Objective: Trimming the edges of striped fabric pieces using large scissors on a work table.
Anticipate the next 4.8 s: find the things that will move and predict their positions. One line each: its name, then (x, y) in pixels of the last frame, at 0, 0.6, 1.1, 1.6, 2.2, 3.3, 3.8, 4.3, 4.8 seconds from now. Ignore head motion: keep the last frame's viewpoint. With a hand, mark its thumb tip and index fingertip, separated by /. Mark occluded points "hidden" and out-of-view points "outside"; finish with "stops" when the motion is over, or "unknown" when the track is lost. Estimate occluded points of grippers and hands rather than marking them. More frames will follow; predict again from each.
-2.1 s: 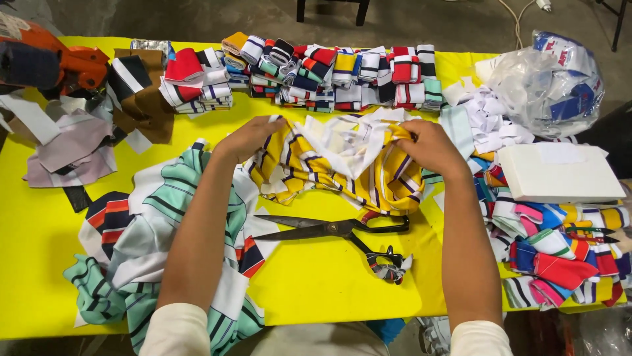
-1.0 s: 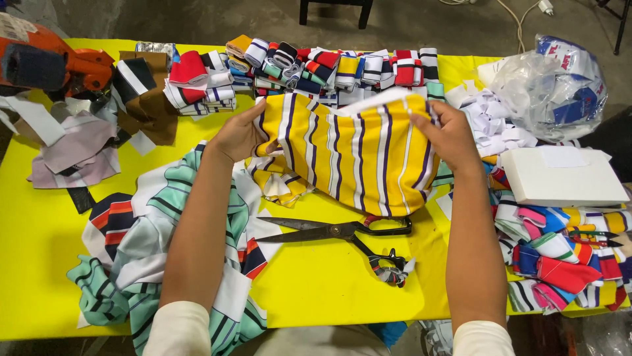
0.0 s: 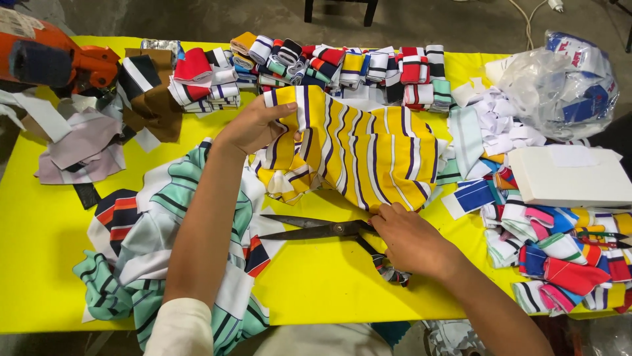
yellow striped fabric piece: (351, 150) (350, 150) (353, 150) (347, 140) (342, 131) (352, 127) (355, 132) (358, 138) (352, 132)
large black scissors with cloth-wrapped handles: (343, 228) (345, 229) (352, 234) (355, 188) (349, 173) (350, 165) (342, 162) (332, 166) (324, 163)
left hand: (303, 108)/(302, 94) (305, 101)/(298, 86) (288, 108)/(280, 95) (302, 81)/(304, 77) (297, 81)/(283, 60) (326, 113)/(319, 58) (329, 102)/(331, 63) (298, 56)/(298, 81) (275, 46)/(277, 75)
right hand: (390, 249)/(372, 222) (388, 252)/(376, 227) (397, 256)/(390, 239) (408, 251)/(373, 225) (371, 214)/(344, 197) (361, 179)/(343, 194) (348, 177)/(336, 189) (348, 186)/(331, 195) (336, 195)/(326, 201)

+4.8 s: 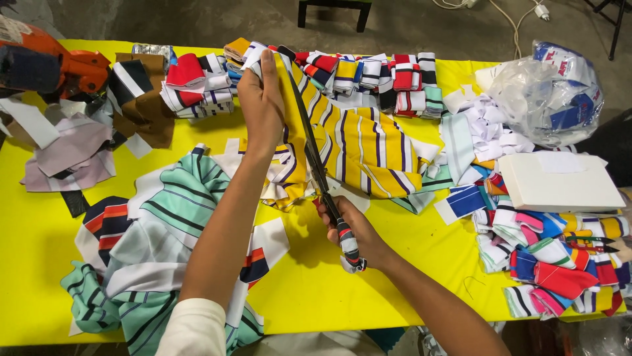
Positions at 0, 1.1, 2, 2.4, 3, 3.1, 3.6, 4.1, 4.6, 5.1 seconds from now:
yellow striped fabric piece: (346, 140) (347, 142) (347, 130) (346, 130) (345, 126) (345, 127) (354, 132) (359, 133) (362, 135) (367, 139)
large black scissors with cloth-wrapped handles: (318, 170) (320, 168) (329, 168) (327, 166) (326, 166) (326, 166) (337, 167) (337, 168) (343, 165) (348, 165)
left hand: (269, 56)/(271, 83) (289, 61)/(283, 95) (279, 60)/(295, 63) (275, 58)/(293, 63) (269, 57)/(285, 57) (268, 57)/(283, 56) (295, 69)/(312, 70) (293, 69)/(313, 69) (304, 76)/(322, 73) (319, 81)/(332, 77)
right hand: (330, 202)/(320, 208) (338, 199)/(324, 210) (343, 200)/(328, 206) (348, 198)/(331, 202) (334, 223)/(333, 221) (333, 222)/(332, 220) (343, 229)/(335, 209) (349, 200)/(337, 203) (343, 224)/(338, 215) (349, 225)/(343, 214)

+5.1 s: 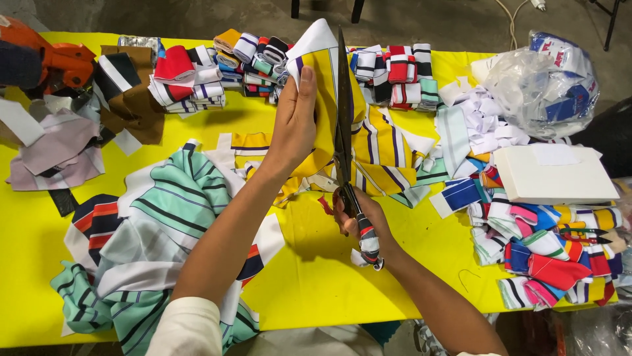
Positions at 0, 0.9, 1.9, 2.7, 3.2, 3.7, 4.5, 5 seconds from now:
yellow striped fabric piece: (361, 133) (371, 140) (383, 145) (362, 149) (362, 149) (362, 149) (364, 153) (529, 109)
large black scissors with cloth-wrapped handles: (343, 160) (347, 162) (357, 161) (357, 179) (347, 200) stops
narrow yellow fabric strip with purple and white edge: hidden hidden hidden (273, 89) (336, 129) (387, 128) (255, 80) (309, 122)
left hand: (312, 75)/(326, 70) (321, 77)/(344, 93) (338, 100)/(357, 116) (289, 61)/(306, 86) (351, 128)/(348, 126) (329, 174)/(291, 167) (250, 52)/(254, 39) (327, 82)/(327, 92)
right hand: (345, 221)/(339, 210) (338, 224)/(337, 205) (348, 209)/(349, 200) (358, 224)/(372, 219) (318, 182)/(320, 165) (486, 77)/(475, 77) (385, 148)/(377, 133) (628, 100)/(627, 82)

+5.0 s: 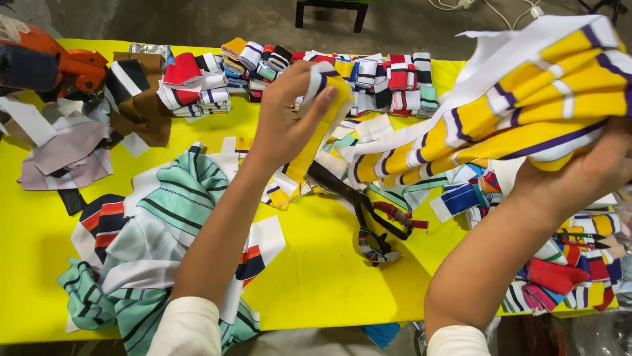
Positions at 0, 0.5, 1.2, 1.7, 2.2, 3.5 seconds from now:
yellow striped fabric piece: (523, 109) (430, 136) (367, 168) (369, 141) (397, 131) (455, 128)
left hand: (335, 87)/(334, 96) (382, 175)/(381, 115) (369, 181)/(367, 131) (253, 94)/(253, 77) (276, 87)/(263, 77) (283, 99)/(322, 88)
right hand: (618, 105)/(618, 88) (467, 119)/(466, 93) (390, 152)/(379, 145) (459, 129)/(464, 117) (560, 80)/(562, 74) (549, 94)/(566, 77)

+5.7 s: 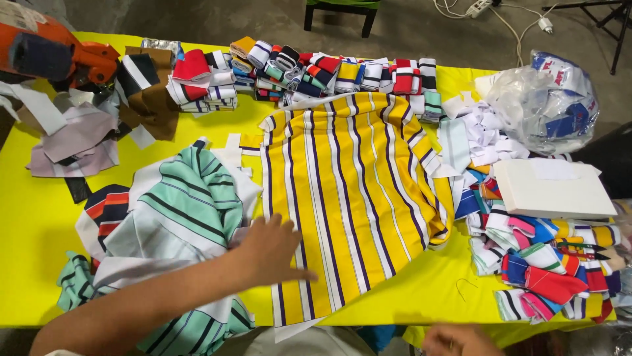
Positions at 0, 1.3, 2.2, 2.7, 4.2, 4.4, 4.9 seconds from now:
yellow striped fabric piece: (346, 198) (343, 173) (354, 138) (343, 146) (347, 140) stops
large black scissors with cloth-wrapped handles: (375, 238) (375, 238) (375, 238) (375, 238) (353, 201) (368, 211) (382, 186)
left hand: (318, 280)/(293, 248) (278, 238)/(288, 224) (287, 166)/(295, 143) (305, 191)/(305, 162) (282, 143)/(286, 128) (279, 139)/(284, 127) (304, 160)/(302, 143)
right hand: (427, 346)/(422, 344) (459, 199)/(443, 192) (438, 168)/(437, 169) (412, 181)/(401, 159) (363, 213)/(359, 196) (380, 219)/(366, 204) (389, 198)/(386, 182)

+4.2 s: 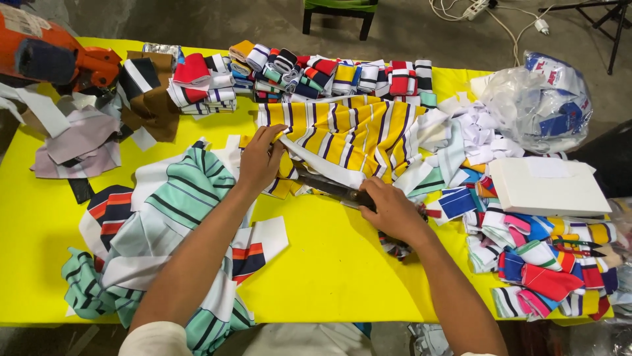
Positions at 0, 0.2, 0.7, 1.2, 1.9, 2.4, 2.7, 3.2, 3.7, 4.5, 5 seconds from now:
yellow striped fabric piece: (346, 138) (346, 140) (348, 138) (348, 137) (350, 145) (347, 145) (345, 136) (348, 163) (348, 147) (352, 153) (353, 151)
large black scissors with cloth-wrapped handles: (352, 197) (365, 206) (379, 182) (385, 180) (364, 217) (356, 230) (356, 230) (356, 230) (356, 230) (354, 230) (356, 238)
left hand: (282, 141)/(286, 127) (279, 138)/(284, 126) (303, 158)/(302, 141) (292, 146)/(299, 148) (301, 169)/(303, 151) (303, 166)/(300, 136) (263, 117)/(270, 119) (305, 234)/(318, 216) (292, 163)/(275, 145) (294, 166)/(289, 160) (279, 160)/(278, 157)
right hand: (362, 210)/(358, 193) (378, 215)/(364, 200) (387, 194)/(384, 179) (395, 191)/(392, 175) (378, 224)/(364, 208) (361, 200)/(365, 179) (411, 175)/(401, 165) (415, 183)/(404, 177) (455, 146)/(434, 145) (398, 247)/(384, 222) (396, 257)/(382, 245)

